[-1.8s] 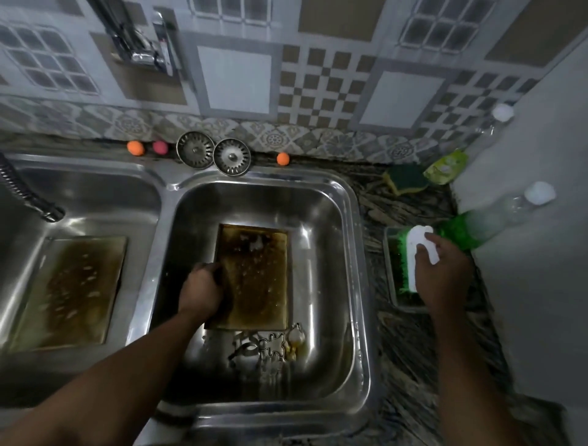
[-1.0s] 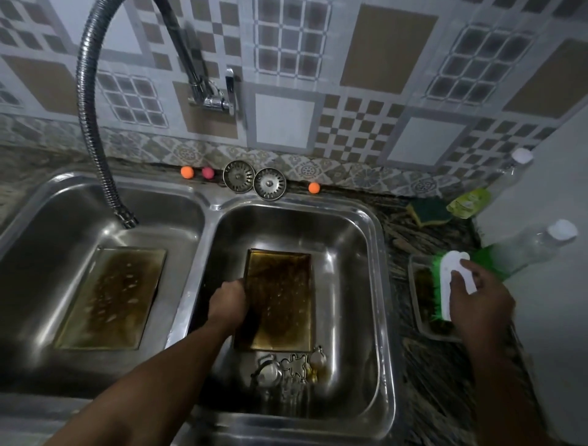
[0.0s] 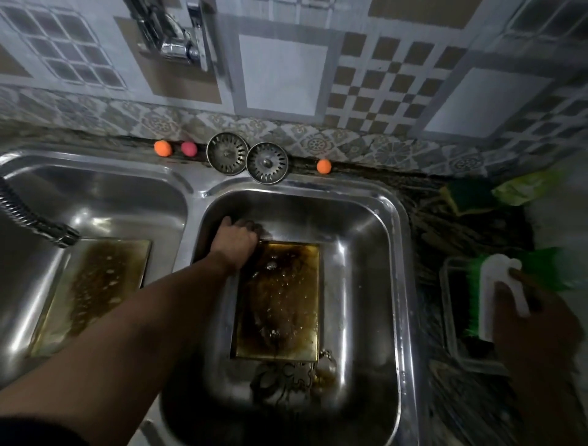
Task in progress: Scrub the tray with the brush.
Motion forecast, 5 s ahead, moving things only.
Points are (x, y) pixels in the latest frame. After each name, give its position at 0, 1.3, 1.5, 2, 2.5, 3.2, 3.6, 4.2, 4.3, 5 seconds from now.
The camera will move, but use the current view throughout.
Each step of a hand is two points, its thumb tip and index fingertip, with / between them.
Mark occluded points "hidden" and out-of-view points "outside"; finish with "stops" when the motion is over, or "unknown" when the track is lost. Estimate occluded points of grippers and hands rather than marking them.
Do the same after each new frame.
white scrub brush with green bristles: (494, 296) (510, 319) (495, 320) (483, 323) (572, 295) (287, 262) (223, 278) (238, 309) (297, 285) (296, 293)
greasy brass-colored rectangular tray: (278, 300) (295, 312) (289, 309) (265, 302) (267, 262) (278, 340) (277, 316) (245, 283) (246, 294) (238, 263)
left hand: (247, 244)/(254, 230) (270, 288)/(268, 257) (262, 275)/(255, 238) (248, 280)/(245, 228) (235, 275)/(248, 215) (211, 274)/(203, 217) (200, 248)/(186, 196) (153, 229)/(135, 175) (156, 234)/(140, 179) (141, 214)/(120, 164)
right hand: (493, 282)/(502, 267) (523, 314)/(526, 297) (502, 313)/(511, 300) (491, 311)/(493, 295) outside (298, 246)/(303, 212) (230, 256)/(234, 219) (255, 289)/(255, 250) (312, 268)/(317, 236) (312, 285)/(316, 254)

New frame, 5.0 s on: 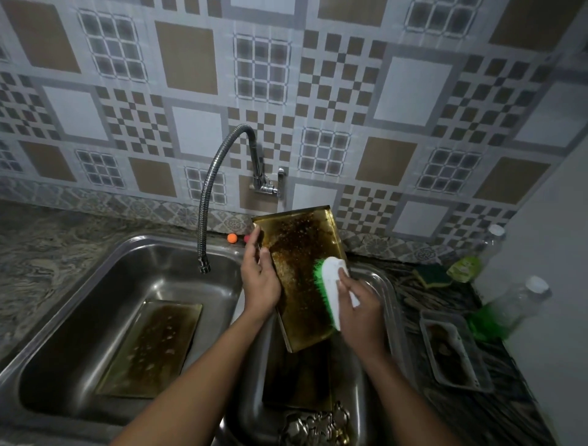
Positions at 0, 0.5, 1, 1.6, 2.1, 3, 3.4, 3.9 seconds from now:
white scrub brush with green bristles: (332, 291) (320, 291) (319, 260) (373, 255) (361, 265) (326, 267) (339, 269) (329, 282)
greasy brass-colored rectangular tray: (302, 276) (303, 284) (315, 302) (300, 288) (314, 284) (316, 289) (322, 304) (328, 314)
left hand: (263, 248)/(258, 227) (266, 254)/(261, 234) (279, 258)/(276, 237) (265, 253)/(272, 236) (272, 248)/(279, 237) (303, 241)/(298, 219) (312, 268)/(309, 234) (305, 280)/(304, 244)
right hand: (339, 286)/(341, 268) (330, 283)/(330, 267) (327, 248)/(326, 237) (382, 246)/(387, 227) (342, 283)/(353, 249) (308, 302)/(310, 285) (333, 294)/(341, 284) (335, 270)/(335, 254)

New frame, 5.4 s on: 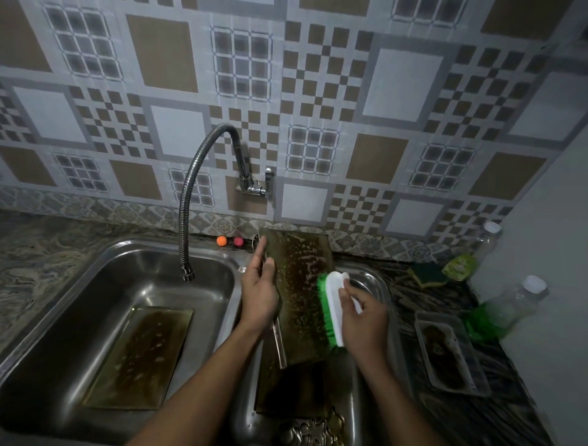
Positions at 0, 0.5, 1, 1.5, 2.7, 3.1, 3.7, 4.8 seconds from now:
white scrub brush with green bristles: (334, 307) (346, 315) (323, 286) (342, 301) (185, 336) (180, 344) (192, 307) (437, 339)
greasy brass-colored rectangular tray: (303, 296) (301, 301) (300, 300) (292, 303) (141, 355) stops
greasy brass-colored rectangular tray: (292, 386) (292, 386) (292, 386) (292, 386) (292, 386) (292, 386) (292, 386) (296, 360)
left hand: (270, 259)/(265, 238) (264, 264)/(259, 242) (283, 259)/(293, 244) (271, 302)/(274, 290) (103, 363)/(114, 347) (105, 366)/(111, 356) (146, 337)/(152, 322) (298, 355)/(286, 359)
right hand: (340, 290)/(341, 280) (351, 300)/(353, 286) (279, 333)/(296, 282) (313, 332)/(322, 294) (159, 357)/(168, 350) (159, 362)/(168, 355) (195, 314)/(202, 298) (442, 325)/(441, 314)

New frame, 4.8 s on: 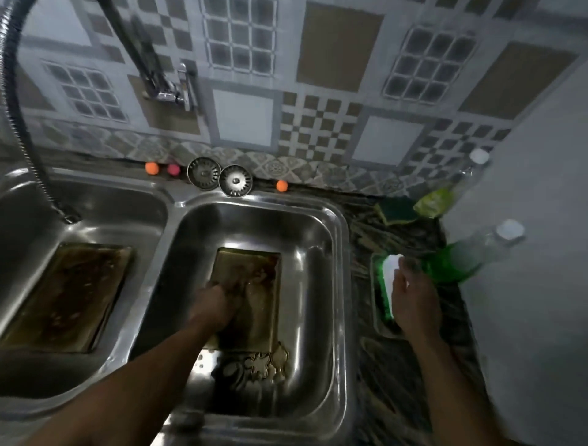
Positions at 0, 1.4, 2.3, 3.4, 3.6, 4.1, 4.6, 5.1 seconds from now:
white scrub brush with green bristles: (390, 285) (390, 283) (379, 238) (164, 213) (235, 206) (238, 214) (216, 235) (230, 259)
greasy brass-colored rectangular tray: (244, 300) (244, 294) (238, 234) (213, 241) (221, 260) (220, 257) (205, 238) (195, 229)
left hand: (241, 297)/(229, 301) (219, 290)/(224, 276) (218, 292)/(215, 241) (165, 244)/(151, 196) (171, 262)/(161, 211) (163, 243)/(157, 207) (136, 217)/(151, 192) (125, 212)/(135, 184)
right hand: (397, 271)/(399, 258) (397, 278)/(401, 264) (389, 234)/(402, 207) (177, 196)/(180, 164) (244, 189)/(252, 165) (248, 199)/(256, 175) (225, 224)/(236, 199) (241, 249)/(251, 221)

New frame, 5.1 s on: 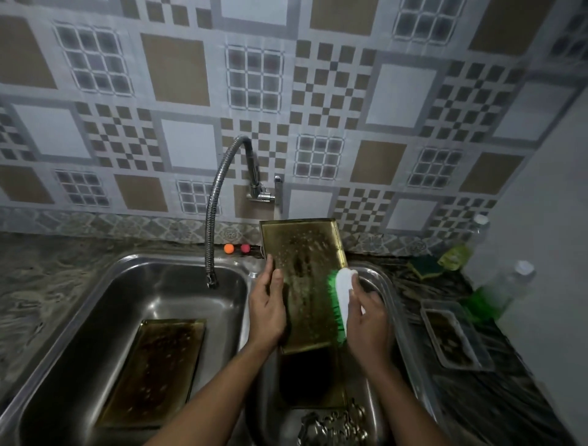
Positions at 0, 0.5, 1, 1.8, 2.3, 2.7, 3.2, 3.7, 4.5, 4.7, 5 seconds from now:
white scrub brush with green bristles: (343, 302) (342, 292) (330, 251) (293, 290) (313, 307) (398, 282) (379, 290) (343, 278) (448, 314) (454, 324) (449, 329)
greasy brass-colored rectangular tray: (305, 284) (306, 285) (324, 298) (317, 285) (322, 277) (317, 291) (327, 286) (318, 270) (332, 320) (338, 319) (339, 319)
left hand: (279, 271)/(270, 253) (283, 278)/(269, 254) (297, 292)/(297, 268) (277, 271)/(281, 256) (288, 265)/(288, 247) (297, 282)/(288, 258) (310, 277)/(284, 243) (332, 259)/(323, 234) (315, 301)/(304, 273) (321, 305)/(318, 283) (317, 300)/(316, 280)
right hand: (350, 293)/(355, 272) (351, 283)/(355, 261) (340, 241)/(341, 222) (299, 279)/(297, 257) (324, 300)/(323, 277) (401, 281)/(407, 263) (359, 297)/(366, 277) (327, 317)/(324, 285) (456, 307)/(458, 298) (459, 318)/(461, 313) (453, 322)/(453, 318)

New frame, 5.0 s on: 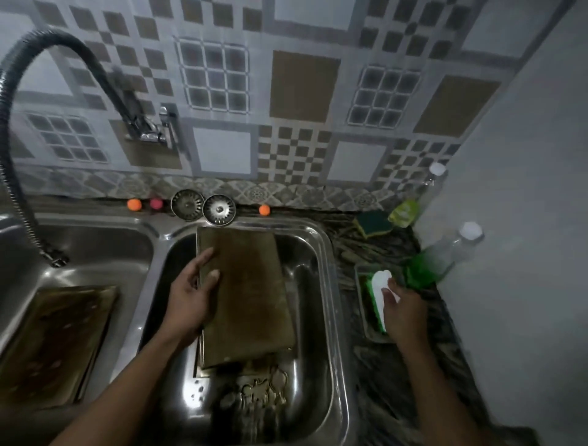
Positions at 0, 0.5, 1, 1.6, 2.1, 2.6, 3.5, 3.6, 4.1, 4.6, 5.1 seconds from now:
white scrub brush with green bristles: (380, 298) (289, 243) (270, 241) (223, 237) (210, 253) (196, 294) (251, 229) (253, 229) (249, 252) (288, 285) (269, 271)
greasy brass-colored rectangular tray: (244, 295) (249, 295) (232, 299) (232, 290) (218, 270) (215, 263) (229, 292) (230, 290) (227, 286) (205, 278) (224, 266)
left hand: (219, 273)/(217, 249) (218, 265)/(207, 233) (200, 259)/(195, 228) (192, 244)/(190, 215) (179, 231)/(177, 205) (174, 229)/(166, 204) (200, 260)/(179, 210) (204, 259)/(183, 209) (198, 257)/(176, 210) (179, 251)/(162, 204) (220, 248)/(227, 203)
right hand: (385, 291)/(387, 285) (303, 229)/(305, 217) (279, 221)/(284, 212) (236, 213)/(240, 201) (222, 237)/(223, 225) (211, 281)/(212, 261) (261, 208)/(267, 194) (261, 210)/(267, 195) (260, 233)/(262, 221) (293, 275)/(289, 258) (241, 310)/(245, 259)

